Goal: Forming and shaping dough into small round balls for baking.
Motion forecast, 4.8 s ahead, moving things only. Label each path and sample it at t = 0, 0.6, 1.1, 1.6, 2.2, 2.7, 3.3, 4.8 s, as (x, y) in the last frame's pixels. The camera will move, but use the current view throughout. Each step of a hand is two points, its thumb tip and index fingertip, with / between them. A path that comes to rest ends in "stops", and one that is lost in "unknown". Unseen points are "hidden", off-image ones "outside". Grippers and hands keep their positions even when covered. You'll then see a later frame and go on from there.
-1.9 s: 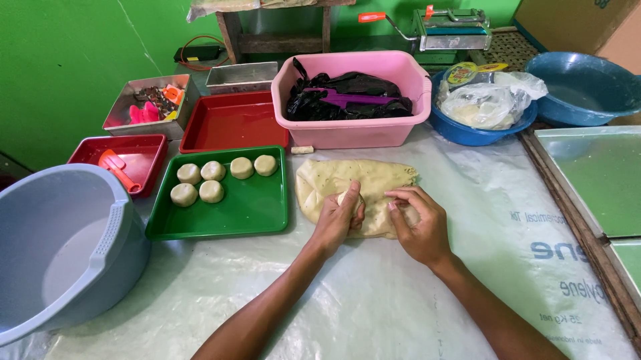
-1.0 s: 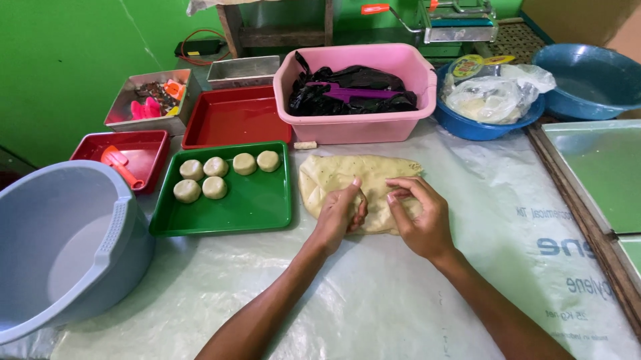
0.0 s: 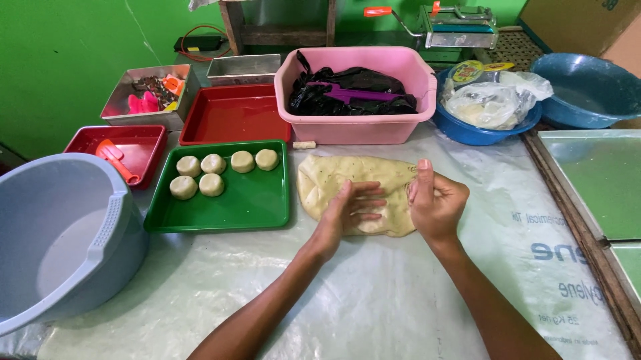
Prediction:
small dough ball: hidden (358, 208) hidden hidden (369, 204) (376, 214) (385, 230) hidden
left hand: (347, 181)/(380, 184) (348, 184)/(353, 169) (360, 191)/(374, 187) (349, 187)/(346, 220) (328, 177)/(368, 175) (353, 221)/(371, 180) (375, 266)/(362, 180) (388, 259)/(369, 175)
right hand: (423, 162)/(412, 194) (366, 213)/(359, 194) (347, 219)/(354, 176) (359, 214)/(358, 190) (359, 208)/(354, 180) (368, 225)/(370, 171) (400, 206)/(385, 159) (380, 209)/(354, 186)

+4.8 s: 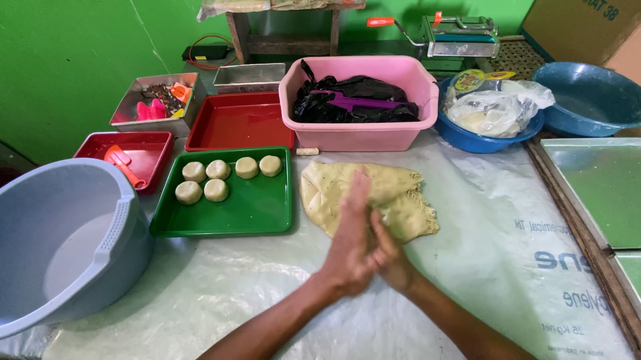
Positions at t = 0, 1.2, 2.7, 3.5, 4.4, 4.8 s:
small dough ball: hidden hidden (368, 212) (374, 227) (382, 220) (382, 215)
left hand: (393, 262)/(374, 179) (415, 268)/(389, 194) (377, 209)/(368, 183) (383, 219)/(368, 175) (386, 226)/(368, 179) (375, 206)/(365, 176)
right hand: (384, 213)/(359, 191) (400, 201)/(372, 179) (361, 225)/(363, 192) (352, 239)/(356, 205) (363, 226)/(366, 209) (362, 227)/(366, 196)

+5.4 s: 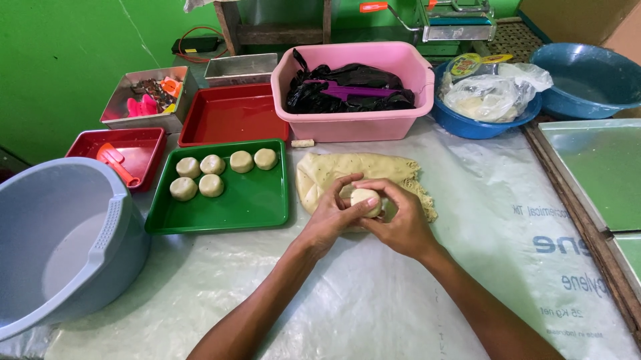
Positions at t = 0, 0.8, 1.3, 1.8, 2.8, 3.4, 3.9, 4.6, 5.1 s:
small dough ball: (366, 202) (373, 214) (375, 214) (373, 214) (375, 210) (374, 208) (355, 201) (355, 204) (357, 208)
left hand: (372, 201)/(362, 175) (372, 200)/(363, 173) (377, 203)/(362, 172) (380, 210)/(365, 172) (371, 195)/(358, 168) (369, 195)/(356, 174) (360, 189)/(356, 172) (373, 218)/(365, 181) (373, 225)/(361, 179)
right hand: (355, 220)/(360, 188) (350, 223)/(352, 193) (351, 224)/(352, 201) (350, 227)/(354, 191) (351, 219)/(354, 185) (353, 214)/(359, 192) (351, 221)/(354, 183) (363, 216)/(354, 195) (366, 220)/(348, 199)

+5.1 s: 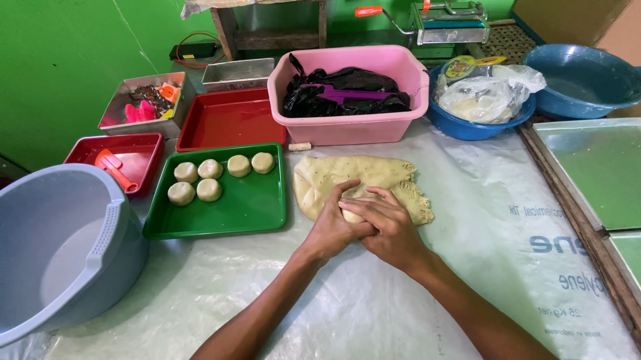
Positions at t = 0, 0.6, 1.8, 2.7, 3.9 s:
small dough ball: (355, 211) (351, 209) (359, 199) (372, 217) (369, 221)
left hand: (371, 227)/(358, 182) (369, 218)/(358, 177) (357, 192)/(354, 173) (372, 204)/(359, 174) (375, 208)/(364, 176)
right hand: (364, 223)/(345, 202) (355, 224)/(346, 196) (355, 217)/(357, 178) (350, 225)/(357, 200) (349, 233)/(351, 207)

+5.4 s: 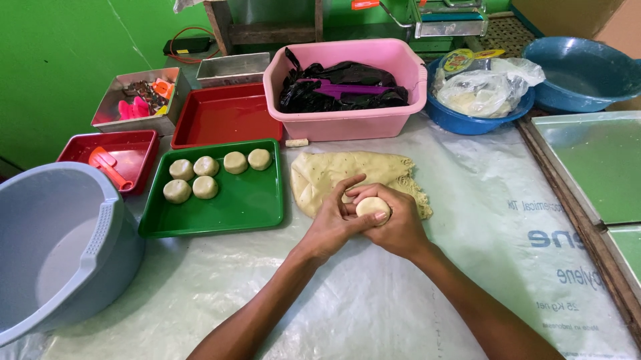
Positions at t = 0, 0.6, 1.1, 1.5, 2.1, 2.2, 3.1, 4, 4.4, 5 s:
small dough ball: (373, 210) (373, 211) (365, 212) (363, 203) (353, 207) (353, 207) (353, 208) (352, 207) stops
left hand: (377, 214)/(361, 175) (377, 214)/(362, 174) (364, 195)/(357, 171) (369, 204)/(360, 172) (370, 219)/(361, 179) (369, 219)/(361, 179) (371, 221)/(362, 179) (368, 220)/(357, 177) (369, 218)/(359, 178) (344, 190)/(343, 168)
right hand: (352, 220)/(358, 203) (356, 222)/(352, 203) (344, 228)/(347, 195) (352, 219)/(356, 190) (363, 221)/(348, 199) (360, 223)/(346, 198) (357, 221)/(344, 200) (358, 221)/(344, 199) (360, 218)/(344, 197) (344, 226)/(346, 185)

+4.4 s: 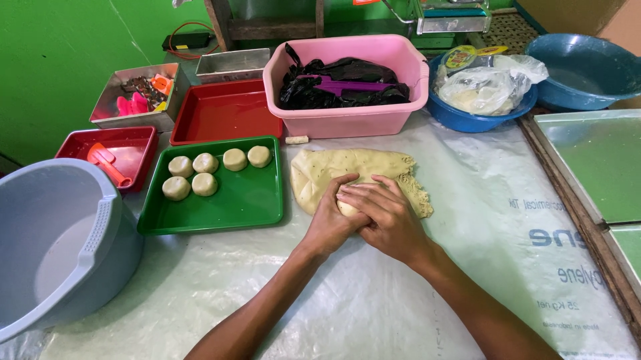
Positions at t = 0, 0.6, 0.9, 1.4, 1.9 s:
small dough ball: (351, 204) (347, 203) (359, 200) (371, 209) (373, 211)
left hand: (368, 215)/(358, 175) (343, 188)/(342, 165) (352, 185)/(342, 166) (376, 212)/(357, 171) (381, 222)/(361, 168)
right hand: (359, 216)/(342, 194) (343, 223)/(345, 183) (350, 215)/(359, 183) (356, 217)/(354, 198) (353, 220)/(355, 197)

